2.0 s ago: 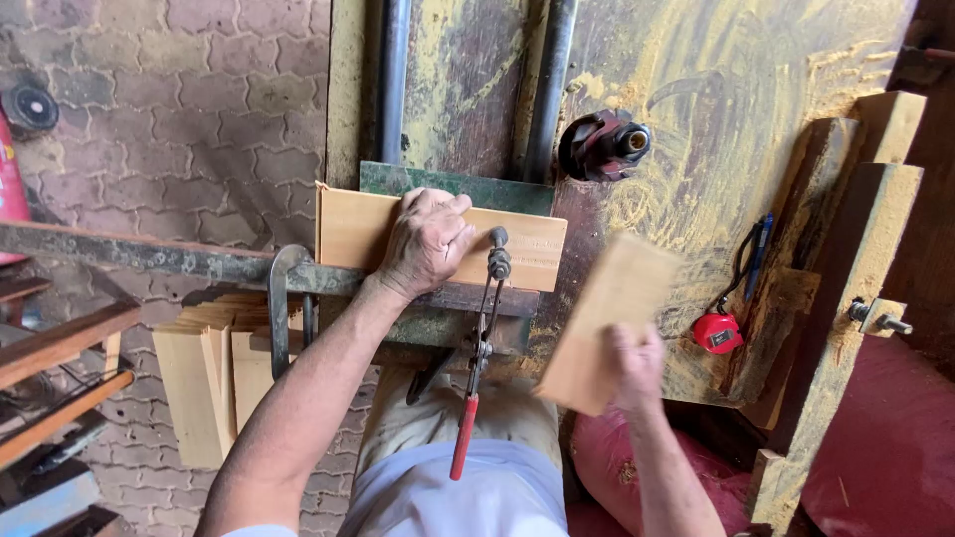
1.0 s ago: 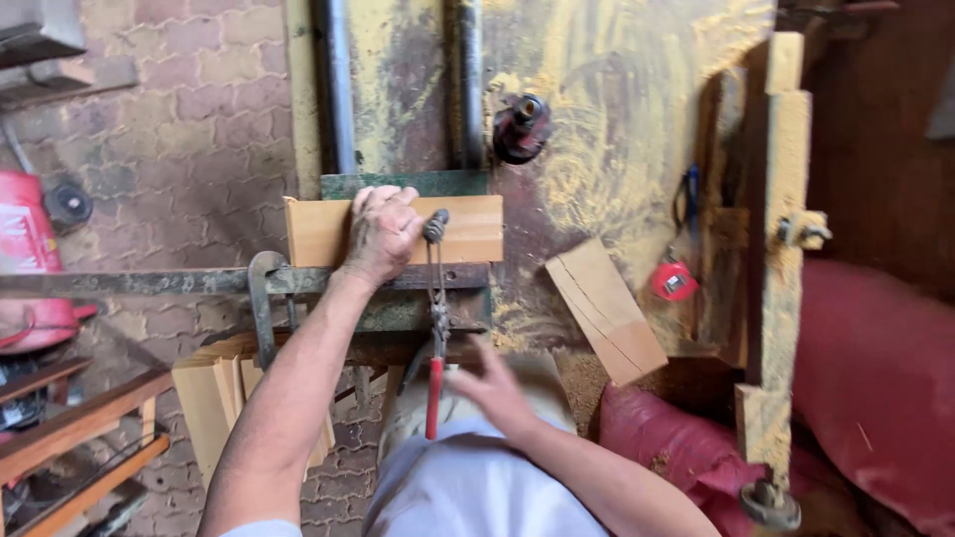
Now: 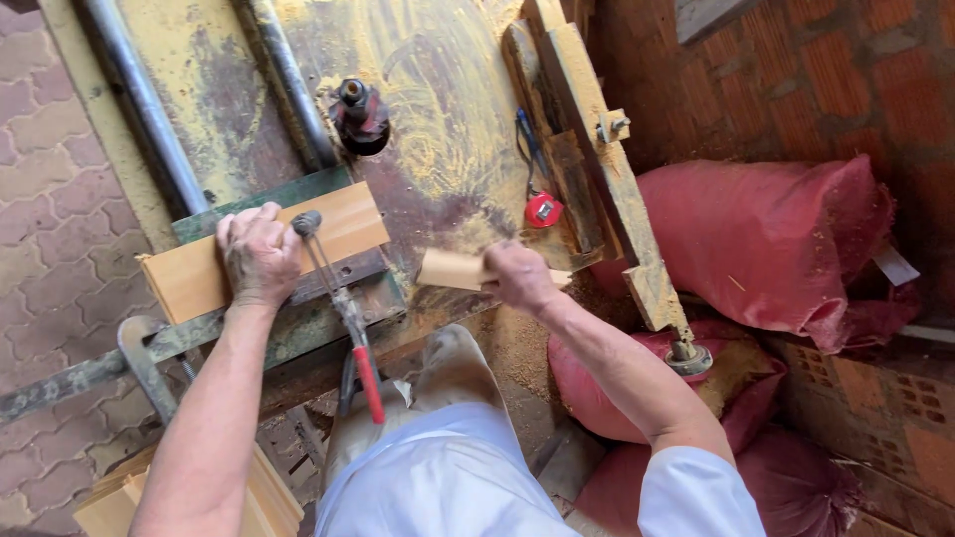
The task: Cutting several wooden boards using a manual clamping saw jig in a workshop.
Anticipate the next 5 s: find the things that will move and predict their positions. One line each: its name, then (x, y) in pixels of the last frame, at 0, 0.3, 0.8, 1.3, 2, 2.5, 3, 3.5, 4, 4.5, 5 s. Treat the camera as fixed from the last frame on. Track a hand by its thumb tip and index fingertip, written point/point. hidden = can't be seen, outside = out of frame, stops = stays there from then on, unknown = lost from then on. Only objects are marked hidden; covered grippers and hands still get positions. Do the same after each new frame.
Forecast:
short wooden board with curved line: (492, 274) (541, 271) (560, 273) stops
light wooden board: (266, 254) (262, 252) (282, 253) (283, 244) (258, 226) (264, 238) (275, 249) (257, 215) (253, 205) (249, 200) (247, 196)
green sliding carriage with long fence bar: (291, 291) (291, 291) (291, 291) (291, 291) (291, 291) (291, 291) (297, 296) (273, 259) (268, 244) (263, 242) (258, 240)
red-handled toggle clamp: (348, 313) (348, 313) (348, 313) (355, 307) (346, 288) (346, 288) (345, 314) (317, 279) (313, 260) (308, 257) (303, 257)
left hand: (293, 232)/(286, 238) (278, 237)/(277, 242) (319, 259)/(288, 244) (316, 304)/(288, 252) (295, 290)/(253, 243) (299, 303)/(255, 260) (309, 309)/(278, 259) (288, 279)/(262, 230) (283, 272)/(254, 223) (281, 266)/(250, 219) (281, 263)/(249, 220)
right hand: (488, 279)/(493, 266) (528, 273)/(526, 263) (547, 299)/(534, 252) (346, 348)/(364, 347) (496, 295)/(483, 293) (494, 288)/(489, 293) (353, 354)/(372, 314) (339, 324)/(343, 279) (340, 317)/(343, 274) (336, 311)/(340, 265) (332, 307)/(331, 266)

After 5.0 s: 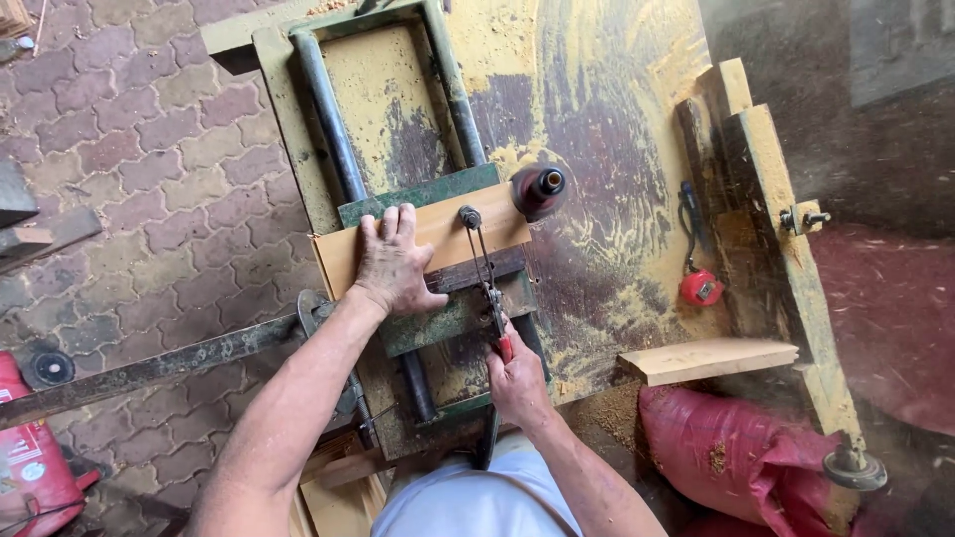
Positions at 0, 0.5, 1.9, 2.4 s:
right hand: (491, 348)/(492, 311) (490, 343)/(490, 305) (486, 335)/(483, 305) (484, 330)/(483, 299)

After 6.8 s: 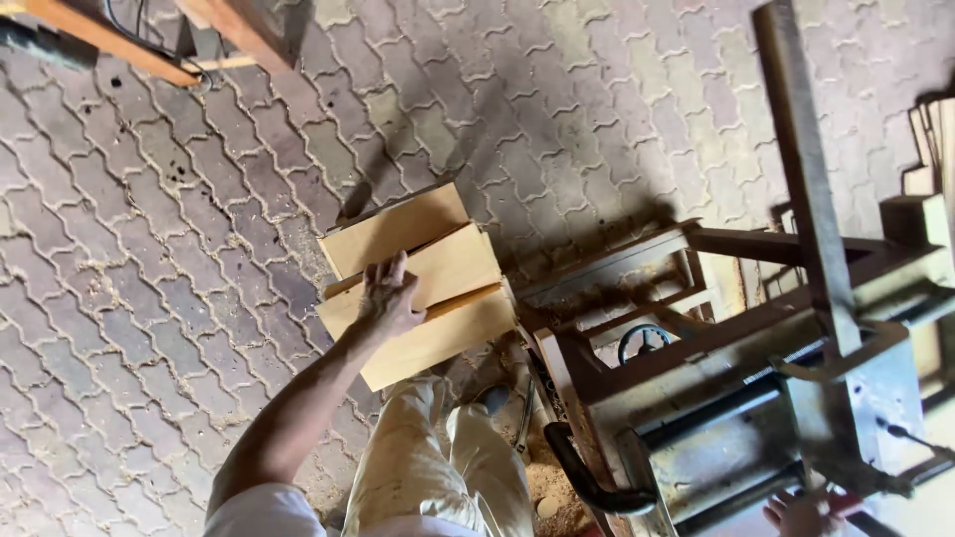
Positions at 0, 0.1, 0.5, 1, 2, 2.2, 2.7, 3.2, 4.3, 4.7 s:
light wooden board: (413, 283) (413, 274) (450, 374) (535, 390) (703, 404) (705, 403) (750, 439) (708, 424) (714, 433) (708, 426)
green sliding carriage with long fence bar: (858, 395) (866, 388) (842, 395) (760, 434) (666, 441) stops
red-handled toggle clamp: hidden (899, 473) (820, 444) (744, 470) (658, 497) stops
left hand: (422, 318)/(409, 284) (426, 309)/(414, 278) (461, 374)/(473, 331) (533, 364)/(555, 349) (693, 421)/(691, 393) (689, 415)/(687, 400) (741, 445)/(724, 425) (716, 406)/(717, 355) (675, 462)/(708, 442) (674, 471)/(707, 443)

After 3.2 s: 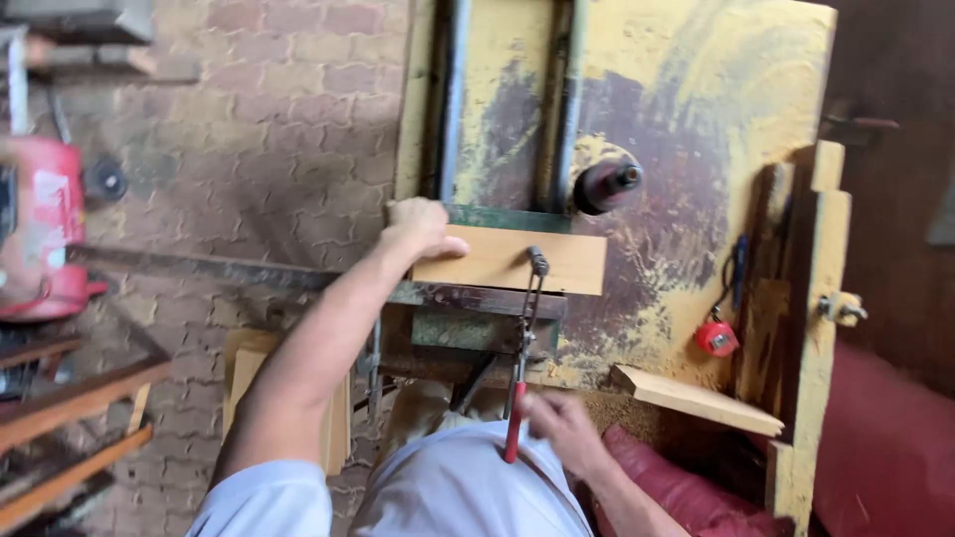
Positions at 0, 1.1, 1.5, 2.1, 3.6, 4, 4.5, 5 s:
light wooden board: (504, 260) (498, 266) (494, 266) (492, 274) (487, 189) (489, 187) stops
green sliding carriage with long fence bar: (492, 301) (492, 301) (492, 301) (498, 310) (492, 232) stops
red-handled toggle clamp: (524, 345) (524, 345) (524, 345) (535, 348) (530, 268) stops
left hand: (468, 254)/(427, 229) (484, 330)/(496, 280) (484, 338)/(488, 285) (489, 338)/(496, 278) (482, 259)/(478, 201) (482, 254)/(481, 199) stops
right hand: (525, 401)/(523, 414) (587, 321)/(596, 294) (598, 282)/(586, 286) (493, 404)/(535, 377) (508, 309)/(516, 289) stops

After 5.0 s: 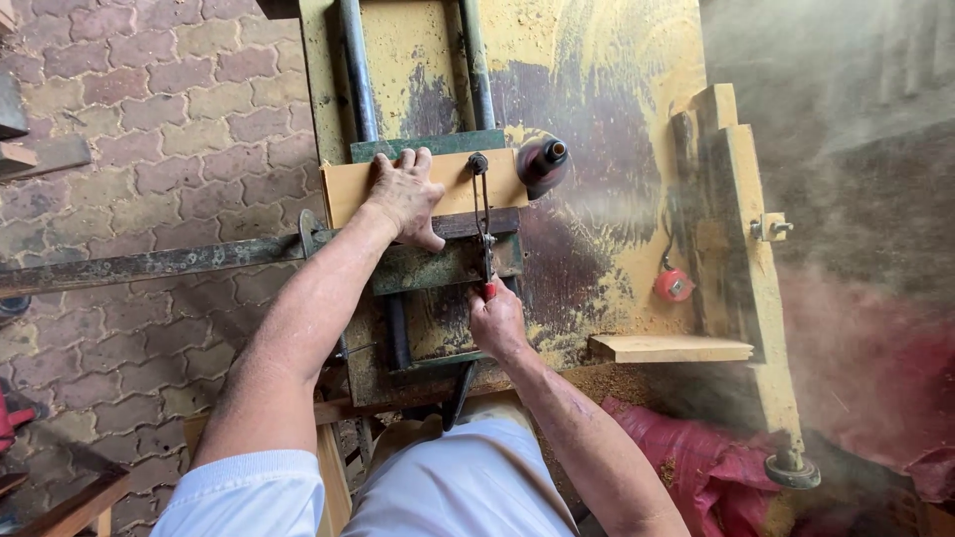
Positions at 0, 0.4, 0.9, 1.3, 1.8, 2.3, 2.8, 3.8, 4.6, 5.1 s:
light wooden board: (427, 186) (429, 183) (423, 179) (420, 180) (423, 176) (422, 175) (424, 174) (443, 122) (455, 92) (456, 108)
green sliding carriage with long fence bar: (442, 227) (443, 222) (440, 220) (439, 219) (440, 216) (439, 213) (442, 211) (471, 162) (471, 131) (466, 135)
red-handled toggle clamp: (486, 249) (487, 244) (487, 241) (483, 238) (484, 236) (482, 234) (480, 229) (511, 187) (523, 181) (526, 181)
left hand: (437, 253)/(419, 205) (440, 248)/(419, 198) (437, 246)/(418, 196) (435, 245)/(414, 195) (433, 242)/(417, 192) (434, 239)/(419, 190) (432, 236)/(420, 185) (420, 130)/(380, 100) (423, 89)/(378, 105) (422, 82)/(383, 94)
right hand: (474, 291)/(476, 278) (476, 287)/(474, 274) (474, 284)/(475, 270) (474, 282)/(474, 271) (473, 280)/(474, 266) (475, 282)/(472, 265) (473, 276)/(472, 266) (503, 257)/(521, 219) (514, 220)/(525, 230) (533, 235)/(528, 247)

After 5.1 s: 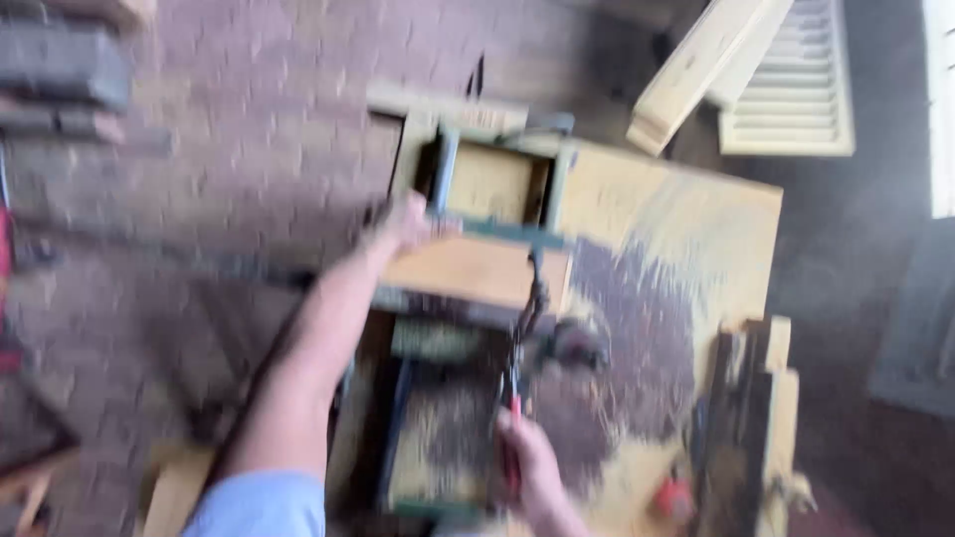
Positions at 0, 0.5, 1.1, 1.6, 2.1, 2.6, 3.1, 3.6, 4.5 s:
light wooden board: (475, 268) (279, 261) outside outside outside outside outside hidden hidden
light wooden board: hidden hidden outside outside outside outside outside (267, 515) (483, 402)
green sliding carriage with long fence bar: (470, 312) (414, 336) (431, 367) (431, 367) (476, 304) (392, 337) (435, 438) outside (453, 444)
red-handled toggle clamp: (519, 351) (526, 336) (618, 323) (621, 301) (623, 281) (525, 328) (507, 433) outside (480, 500)
left hand: (456, 225)/(420, 214) (130, 296)/(140, 306) outside outside outside outside outside (246, 520)/(239, 517) (459, 433)/(456, 447)
right hand: (504, 415)/(497, 422) (493, 417)/(502, 425) (594, 370)/(599, 376) (592, 314)/(596, 324) (613, 330)/(610, 334) (487, 358)/(498, 375) (472, 481)/(472, 494) outside (584, 434)/(584, 427)

